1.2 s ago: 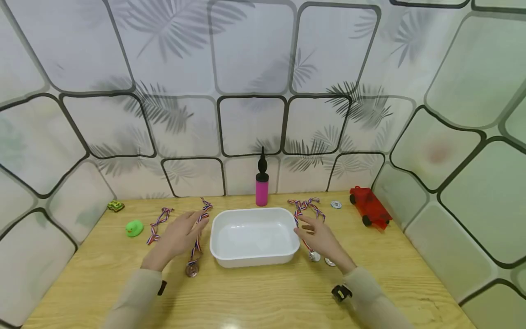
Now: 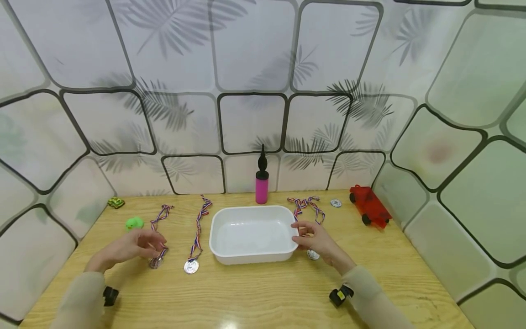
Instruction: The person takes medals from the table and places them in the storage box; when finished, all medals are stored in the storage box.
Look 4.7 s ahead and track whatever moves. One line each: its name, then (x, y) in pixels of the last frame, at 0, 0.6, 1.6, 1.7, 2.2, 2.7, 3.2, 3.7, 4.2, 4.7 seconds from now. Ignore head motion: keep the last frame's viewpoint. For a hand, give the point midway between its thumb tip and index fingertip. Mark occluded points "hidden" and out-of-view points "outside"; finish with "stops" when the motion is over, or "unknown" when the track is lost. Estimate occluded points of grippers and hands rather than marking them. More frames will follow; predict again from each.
silver medal with striped ribbon: (155, 262) (155, 262) (159, 257) (159, 257) (161, 253) (170, 232) (173, 208) (172, 189) (172, 175) (179, 166)
left hand: (163, 248) (161, 260) (165, 260) (164, 260) (166, 258) (173, 234) (175, 206) (175, 191) (176, 176) (181, 166)

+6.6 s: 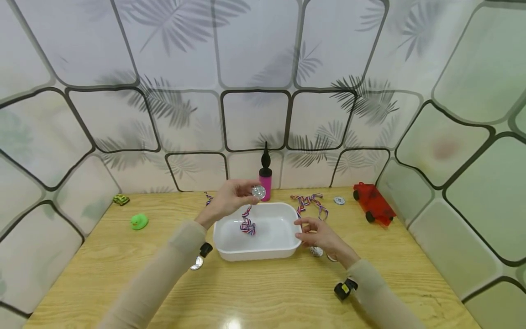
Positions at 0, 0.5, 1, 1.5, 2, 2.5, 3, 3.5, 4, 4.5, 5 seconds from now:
silver medal with striped ribbon: (259, 192) (263, 209) (271, 223) (275, 228) (275, 235) stops
left hand: (260, 193) (265, 210) (272, 224) (276, 230) (275, 235) (274, 231) (272, 226) (259, 219) (238, 215) (222, 216) (209, 222)

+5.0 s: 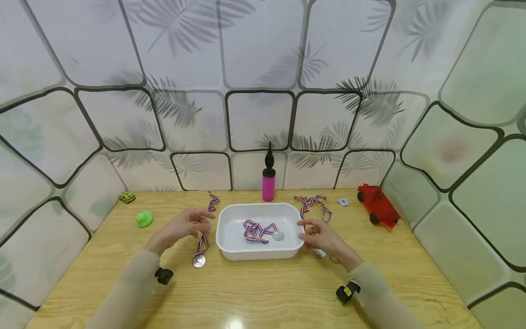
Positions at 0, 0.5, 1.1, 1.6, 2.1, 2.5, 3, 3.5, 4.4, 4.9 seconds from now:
silver medal with striped ribbon: (199, 260) (199, 260) (199, 260) (198, 254) (198, 250) (199, 233) (199, 211) (197, 194) (197, 163) (204, 152)
left hand: (213, 221) (204, 237) (200, 256) (203, 259) (205, 249) (203, 233) (203, 209) (201, 195) (200, 164) (206, 152)

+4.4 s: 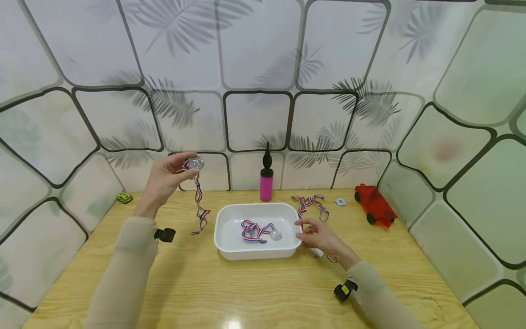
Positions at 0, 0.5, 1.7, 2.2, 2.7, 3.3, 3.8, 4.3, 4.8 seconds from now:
silver medal with striped ribbon: (196, 163) (202, 151) (248, 190) (261, 202) (271, 211) (276, 221) (273, 223) stops
left hand: (198, 163) (204, 152) (250, 191) (263, 203) (272, 212) (275, 220) (272, 223) (270, 218) (268, 215)

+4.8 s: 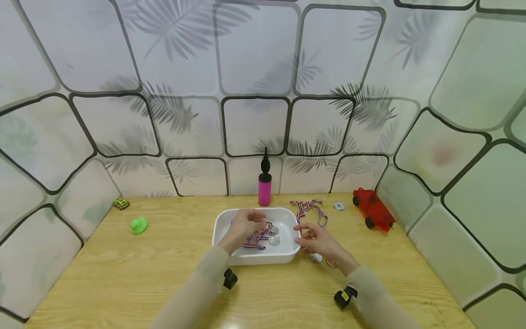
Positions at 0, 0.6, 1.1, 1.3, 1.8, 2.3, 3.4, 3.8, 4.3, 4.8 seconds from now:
silver medal with striped ribbon: (331, 264) (331, 264) (331, 264) (331, 264) (331, 264) (331, 264) (331, 250) (333, 224) (335, 212) (339, 191)
left hand: (266, 220) (247, 217) (225, 219) (221, 220) (217, 230) stops
right hand: (295, 233) (300, 233) (305, 232) (310, 232) (331, 242) (332, 257) (328, 244) (333, 222) (333, 212) (338, 190)

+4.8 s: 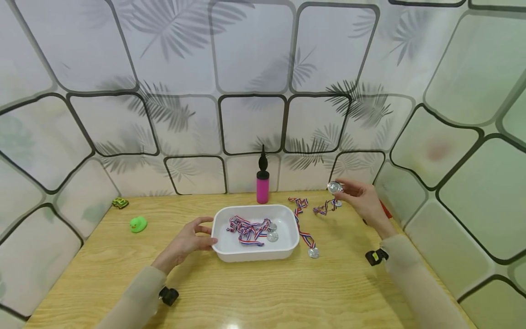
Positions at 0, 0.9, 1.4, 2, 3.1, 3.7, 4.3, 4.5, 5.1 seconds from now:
silver medal with striped ribbon: (334, 187) (324, 162) (310, 158) (290, 174) (267, 206) (258, 213) (257, 220) (256, 222) (259, 232)
right hand: (335, 187) (324, 161) (310, 156) (292, 174) (266, 206) (257, 214) (255, 219) (256, 222) (257, 224)

